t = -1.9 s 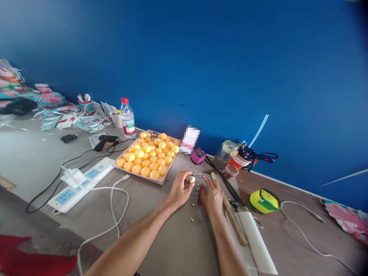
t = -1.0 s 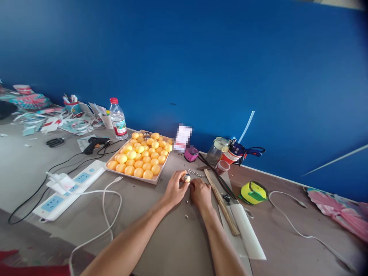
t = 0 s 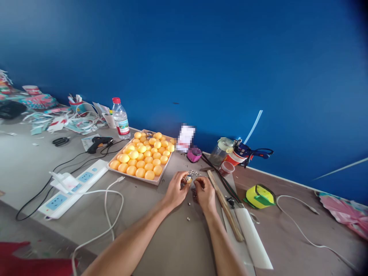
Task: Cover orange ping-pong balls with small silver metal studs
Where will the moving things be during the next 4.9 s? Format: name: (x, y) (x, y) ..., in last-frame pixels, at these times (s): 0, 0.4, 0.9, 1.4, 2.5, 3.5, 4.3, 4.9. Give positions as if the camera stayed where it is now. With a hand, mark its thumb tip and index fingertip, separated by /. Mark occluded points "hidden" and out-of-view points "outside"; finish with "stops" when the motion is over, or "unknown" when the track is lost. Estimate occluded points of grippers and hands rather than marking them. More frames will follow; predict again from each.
right hand: (196, 181)/(195, 182) (198, 180)/(198, 179) (194, 182)/(195, 184) (192, 184)/(193, 185) (199, 184)/(202, 177) (194, 184)/(198, 177) (197, 183)/(200, 180) (198, 181)/(199, 181)

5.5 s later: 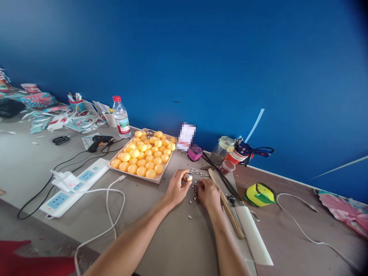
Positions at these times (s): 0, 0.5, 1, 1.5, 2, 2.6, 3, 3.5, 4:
right hand: (201, 183)/(199, 181) (202, 182)/(200, 183) (204, 176)/(205, 180) (203, 177)/(203, 180) (195, 180)/(196, 181) (194, 182)/(195, 183) (194, 182)/(197, 183) (195, 180)/(197, 183) (195, 189)/(193, 187)

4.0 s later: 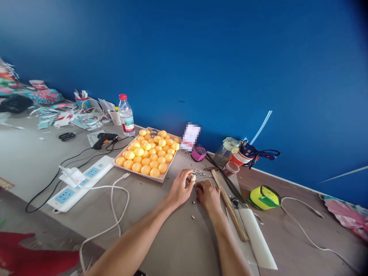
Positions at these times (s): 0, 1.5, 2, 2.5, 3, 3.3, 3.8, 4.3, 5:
right hand: (198, 189)/(196, 187) (199, 182)/(200, 183) (198, 182)/(201, 183) (200, 185)/(201, 180) (205, 187)/(200, 187) (203, 183)/(201, 182) (202, 181)/(201, 179) (199, 181)/(199, 181) (198, 183)/(201, 183)

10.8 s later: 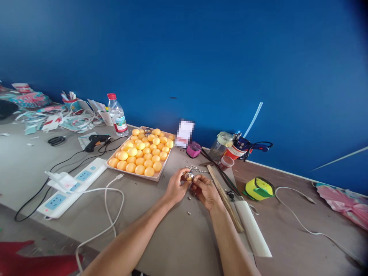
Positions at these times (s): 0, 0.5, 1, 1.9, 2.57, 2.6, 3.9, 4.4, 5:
right hand: (193, 179)/(196, 180) (195, 176)/(197, 177) (191, 183)/(190, 176) (196, 178)/(193, 180) (200, 176)/(196, 175) (199, 175)/(197, 174) (193, 178)/(194, 179) stops

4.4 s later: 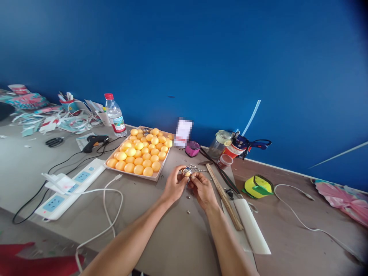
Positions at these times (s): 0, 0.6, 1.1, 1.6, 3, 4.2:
right hand: (191, 176)/(193, 178) (194, 175)/(194, 177) (195, 182)/(195, 179) (197, 177)/(194, 177) (202, 172)/(201, 170) (198, 173)/(200, 173)

